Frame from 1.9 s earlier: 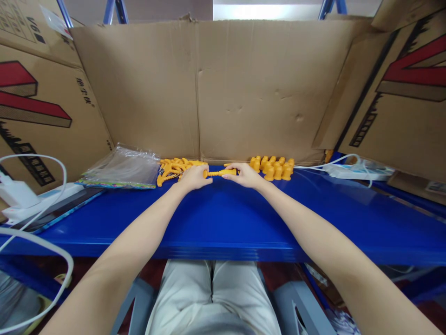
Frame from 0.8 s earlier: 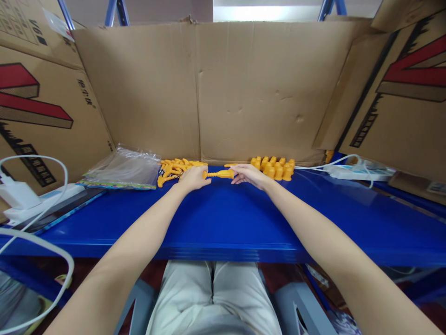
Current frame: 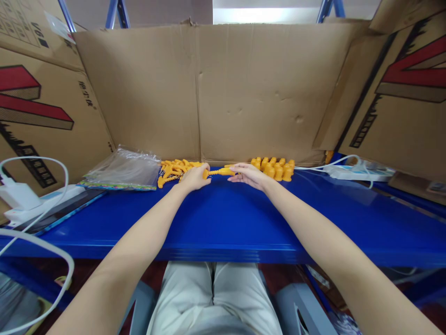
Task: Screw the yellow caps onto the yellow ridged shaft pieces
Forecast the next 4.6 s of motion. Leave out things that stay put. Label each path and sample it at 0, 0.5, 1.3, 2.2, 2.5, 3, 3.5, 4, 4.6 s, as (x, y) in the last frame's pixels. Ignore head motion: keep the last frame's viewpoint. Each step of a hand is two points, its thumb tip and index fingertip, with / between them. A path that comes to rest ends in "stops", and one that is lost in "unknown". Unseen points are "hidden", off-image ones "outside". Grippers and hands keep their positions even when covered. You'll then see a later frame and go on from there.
yellow ridged corkscrew shaft: (212, 172) (238, 158) (233, 166) stops
yellow bell-shaped cap: (226, 171) (252, 160) hidden hidden (235, 173) (235, 173) (235, 173) (235, 173) hidden
yellow bell-shaped cap: (270, 173) (270, 173) (270, 173) (270, 173) (270, 173) hidden hidden hidden (231, 177)
left hand: (210, 180)/(210, 169) (212, 178)/(212, 165) (212, 179)/(214, 171) (213, 179)/(215, 172) (213, 180)/(215, 174) (213, 181)/(214, 181) (209, 177)/(211, 177) (199, 181)/(203, 179) (196, 181)/(205, 174)
right hand: (229, 169)/(230, 168) (244, 162)/(247, 156) (232, 176)/(232, 171) (234, 174)/(234, 174) (237, 173)/(236, 174) (260, 167)/(261, 164) unknown

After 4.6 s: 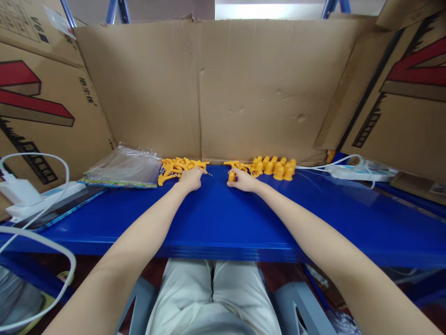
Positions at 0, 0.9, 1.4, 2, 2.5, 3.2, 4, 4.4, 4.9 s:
yellow ridged corkscrew shaft: hidden hidden (203, 164) (208, 169) (207, 169) (208, 172) (212, 165) (211, 170) (211, 171)
left hand: (197, 179)/(205, 173) (189, 157)/(199, 153) (199, 163)/(209, 162) (197, 167)/(209, 165) (197, 168)/(208, 167) (197, 169)/(205, 168) (206, 167)/(212, 161) (208, 174)/(209, 168) (208, 175)/(209, 171)
right hand: (229, 184)/(227, 175) (228, 184)/(227, 177) (228, 184)/(227, 176) (225, 182)/(226, 178) (220, 176)/(219, 171) (223, 178)/(220, 171) (225, 173)/(222, 165) (227, 176)/(224, 163) (228, 164)/(232, 176)

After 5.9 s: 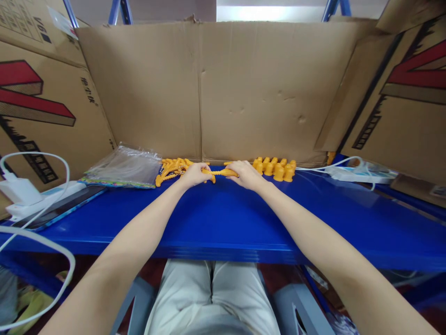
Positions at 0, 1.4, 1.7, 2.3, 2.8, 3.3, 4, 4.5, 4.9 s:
yellow ridged corkscrew shaft: (211, 173) (215, 173) stops
left hand: (211, 177)/(210, 175) (215, 178)/(212, 171) (215, 178)/(212, 172) (218, 178)/(215, 171) (216, 177)/(213, 171) (215, 180)/(215, 175) (217, 177)/(220, 170) stops
right hand: (227, 177)/(224, 171) (226, 179)/(227, 177) (227, 180)/(229, 178) (226, 182)/(232, 182) (229, 180)/(232, 176) (232, 182)/(232, 180) (236, 187)/(240, 188) (227, 182)/(231, 179) (231, 182)/(233, 184)

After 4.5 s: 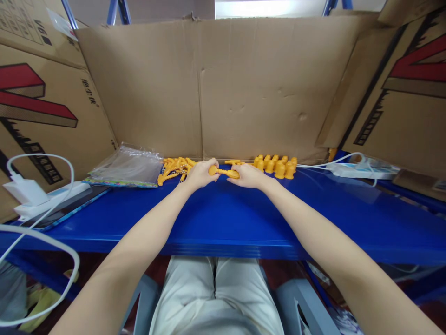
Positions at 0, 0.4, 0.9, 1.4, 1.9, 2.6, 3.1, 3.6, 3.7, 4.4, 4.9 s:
yellow ridged corkscrew shaft: (218, 171) (219, 171) (216, 167) (209, 174) (225, 151) (228, 159) (229, 161) (229, 161) (229, 161) (229, 161) hidden
yellow bell-shaped cap: (233, 174) (233, 175) (232, 173) (220, 177) (235, 162) hidden hidden hidden hidden hidden hidden
yellow ridged corkscrew shaft: hidden hidden (211, 176) (211, 176) (211, 176) (211, 176) (211, 176) (210, 178) (210, 175) (201, 155) (205, 157)
left hand: (217, 174)/(217, 170) (215, 174)/(217, 169) (211, 169)/(216, 163) (208, 176)/(207, 151) (208, 177)/(207, 164) (208, 182)/(210, 176) (208, 182)/(211, 176) (202, 178)/(206, 178) (202, 177)/(206, 176) (200, 161)/(201, 156) (202, 161)/(205, 158)
right hand: (228, 180)/(232, 177) (233, 180)/(234, 182) (226, 178)/(225, 172) (219, 181)/(212, 172) (236, 164)/(229, 155) (232, 164)/(225, 162) (227, 171)/(226, 168) (230, 171)/(230, 167) (230, 171)/(231, 167) (230, 169)/(231, 165) (223, 170)/(223, 169)

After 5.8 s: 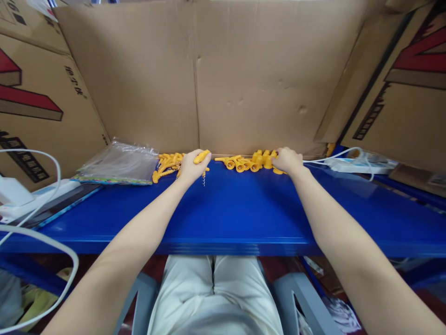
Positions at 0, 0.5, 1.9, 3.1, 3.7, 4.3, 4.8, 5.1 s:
yellow ridged corkscrew shaft: (203, 162) (207, 169) (215, 177) (215, 174) stops
yellow bell-shaped cap: (278, 169) hidden (255, 166) (239, 170) (238, 170) (232, 170) stops
left hand: (210, 154)/(209, 159) (211, 161)/(209, 156) (207, 180)/(212, 176) (207, 179)/(208, 173) stops

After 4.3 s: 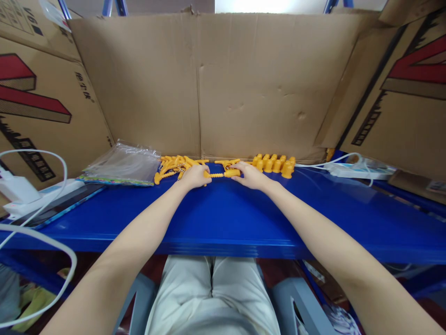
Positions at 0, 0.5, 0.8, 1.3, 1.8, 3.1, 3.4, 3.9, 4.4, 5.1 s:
right hand: (232, 178)/(227, 169) (236, 178)/(234, 169) (232, 168)/(236, 175) (232, 173)/(237, 170) (231, 172)/(234, 174) (231, 177)/(235, 174) (232, 168)/(235, 180) (232, 176)/(234, 175) (231, 172)/(233, 179) (232, 175)/(233, 174)

